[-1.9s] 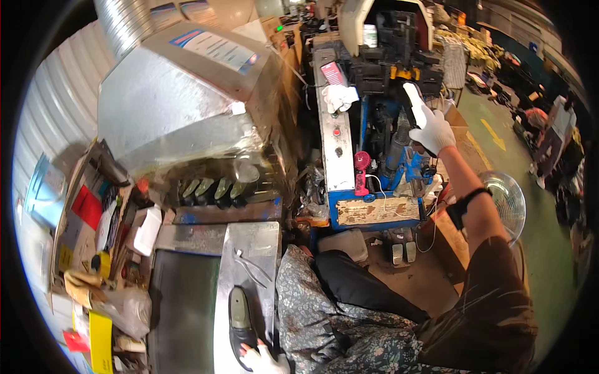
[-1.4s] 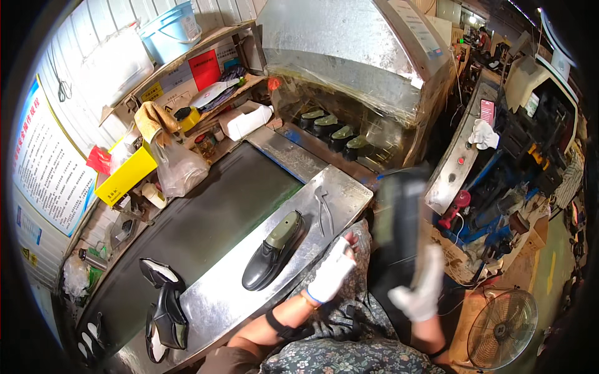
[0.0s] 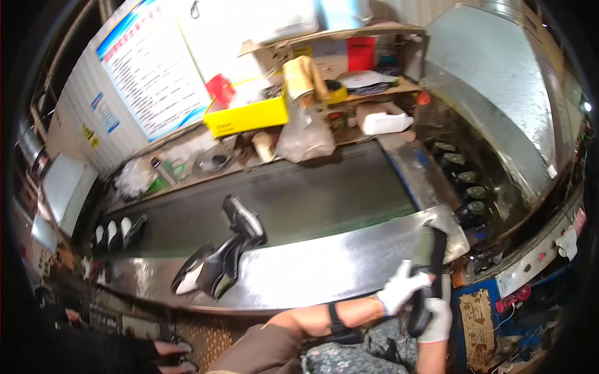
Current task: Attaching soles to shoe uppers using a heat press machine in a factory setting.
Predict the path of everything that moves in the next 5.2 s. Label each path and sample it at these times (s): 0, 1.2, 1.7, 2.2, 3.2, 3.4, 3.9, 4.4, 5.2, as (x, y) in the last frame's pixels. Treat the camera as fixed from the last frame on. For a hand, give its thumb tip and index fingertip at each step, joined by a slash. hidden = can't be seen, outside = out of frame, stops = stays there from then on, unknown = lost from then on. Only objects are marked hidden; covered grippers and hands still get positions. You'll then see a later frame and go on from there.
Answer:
black shoe on green last with white insole: (243, 219) (243, 219) (243, 219) (258, 212) (261, 243) (264, 242) (263, 244) (259, 247) (259, 246)
left hand: (402, 275)/(401, 263) (380, 314)/(388, 304) (361, 279)/(360, 262) (273, 225)/(248, 228) (284, 276)/(267, 270) stops

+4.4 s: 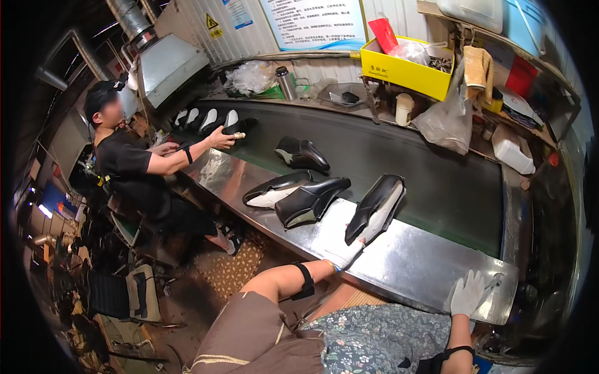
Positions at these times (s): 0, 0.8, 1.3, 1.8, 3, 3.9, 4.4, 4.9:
black shoe on green last with white insole: (376, 209) (376, 208) (375, 209) (376, 209) (373, 209) (386, 213) outside (449, 373)
left hand: (366, 242)/(355, 227) (366, 242)/(353, 225) (365, 241)/(352, 225) (366, 241)/(353, 225) (367, 240)/(357, 227) (363, 238)/(362, 229) (465, 307)/(461, 315) (455, 342)/(471, 330)
right hand: (462, 283)/(473, 273) (464, 284)/(473, 275) (464, 283)/(472, 275) (465, 284)/(472, 276) (466, 286)/(472, 278) (462, 287)/(470, 279) (477, 337)/(488, 329) (435, 364)/(440, 357)

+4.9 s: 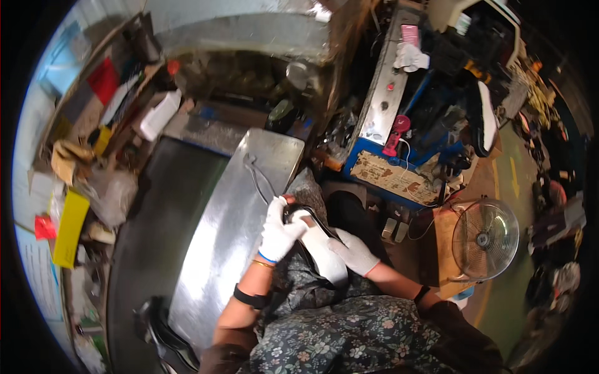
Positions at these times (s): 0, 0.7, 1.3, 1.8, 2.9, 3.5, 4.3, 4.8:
black shoe on green last with white insole: (317, 247) (310, 247) (321, 249) (319, 248) (316, 246) (310, 243) (302, 240) (250, 236)
left hand: (301, 219)/(291, 199) (288, 219)/(287, 203) (299, 220)/(292, 206) (293, 217)/(290, 207) (296, 212)/(292, 200) (276, 221)/(276, 223) (292, 245)/(277, 252) (249, 265)/(247, 246)
right hand: (327, 235)/(322, 228) (311, 226)/(311, 221) (348, 254)/(339, 235) (342, 244)/(322, 237) (322, 240)/(319, 224) (304, 221)/(306, 214) (300, 222)/(308, 210) (273, 197)/(260, 209)

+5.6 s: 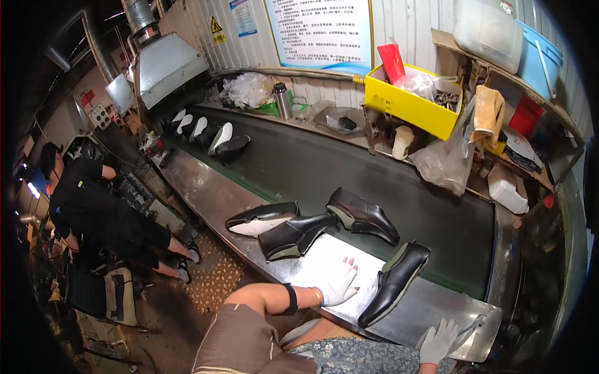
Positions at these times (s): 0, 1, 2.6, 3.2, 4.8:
left hand: (357, 289)/(355, 268) (355, 286)/(354, 266) (356, 286)/(354, 264) (349, 287)/(345, 276) outside
right hand: (432, 332)/(445, 322) (433, 331)/(445, 321) (433, 331)/(443, 322) (431, 332)/(440, 324) outside

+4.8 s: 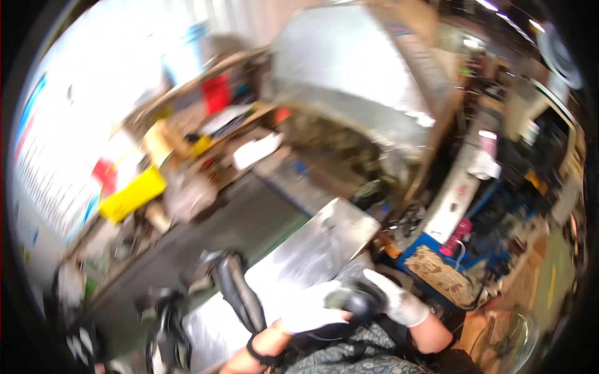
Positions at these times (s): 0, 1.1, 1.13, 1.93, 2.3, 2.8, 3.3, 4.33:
black shoe on green last with white insole: (348, 305) hidden hidden hidden hidden (332, 177) stops
black shoe on green last with white insole: (240, 295) (270, 292) (278, 291) (346, 318) (364, 298) (529, 220) (532, 217) hidden
left hand: (347, 311)/(345, 292) (280, 318)/(258, 298) (290, 322)/(265, 296) (321, 274)/(328, 278) (337, 270)/(341, 265) (336, 325)/(343, 318) (341, 322)/(343, 316) (272, 285)/(270, 278)
right hand: (371, 320)/(362, 281) (318, 243)/(310, 230) (315, 249)/(309, 235) (347, 318)/(357, 289) (368, 323)/(377, 298) (522, 235)/(532, 221) (517, 231)/(530, 215) (493, 218)/(496, 204)

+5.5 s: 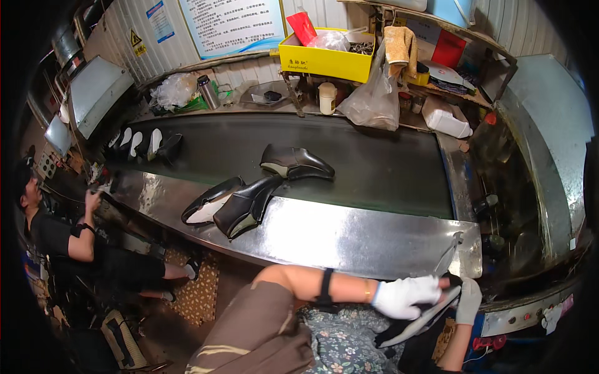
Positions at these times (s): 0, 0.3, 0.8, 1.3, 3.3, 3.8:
black shoe on green last with white insole: (423, 315) (419, 323) (414, 319) (418, 322) (403, 320) (400, 311)
left hand: (419, 317)/(443, 298) (451, 303)/(454, 281) (439, 297)/(444, 281) (440, 302)/(448, 284) (436, 295)/(438, 282) (425, 283)/(412, 284)
right hand: (468, 279)/(464, 276) (465, 296)/(467, 288) (445, 297)/(445, 285) (459, 303)/(456, 286) (419, 314)/(422, 314) (413, 305)/(430, 300)

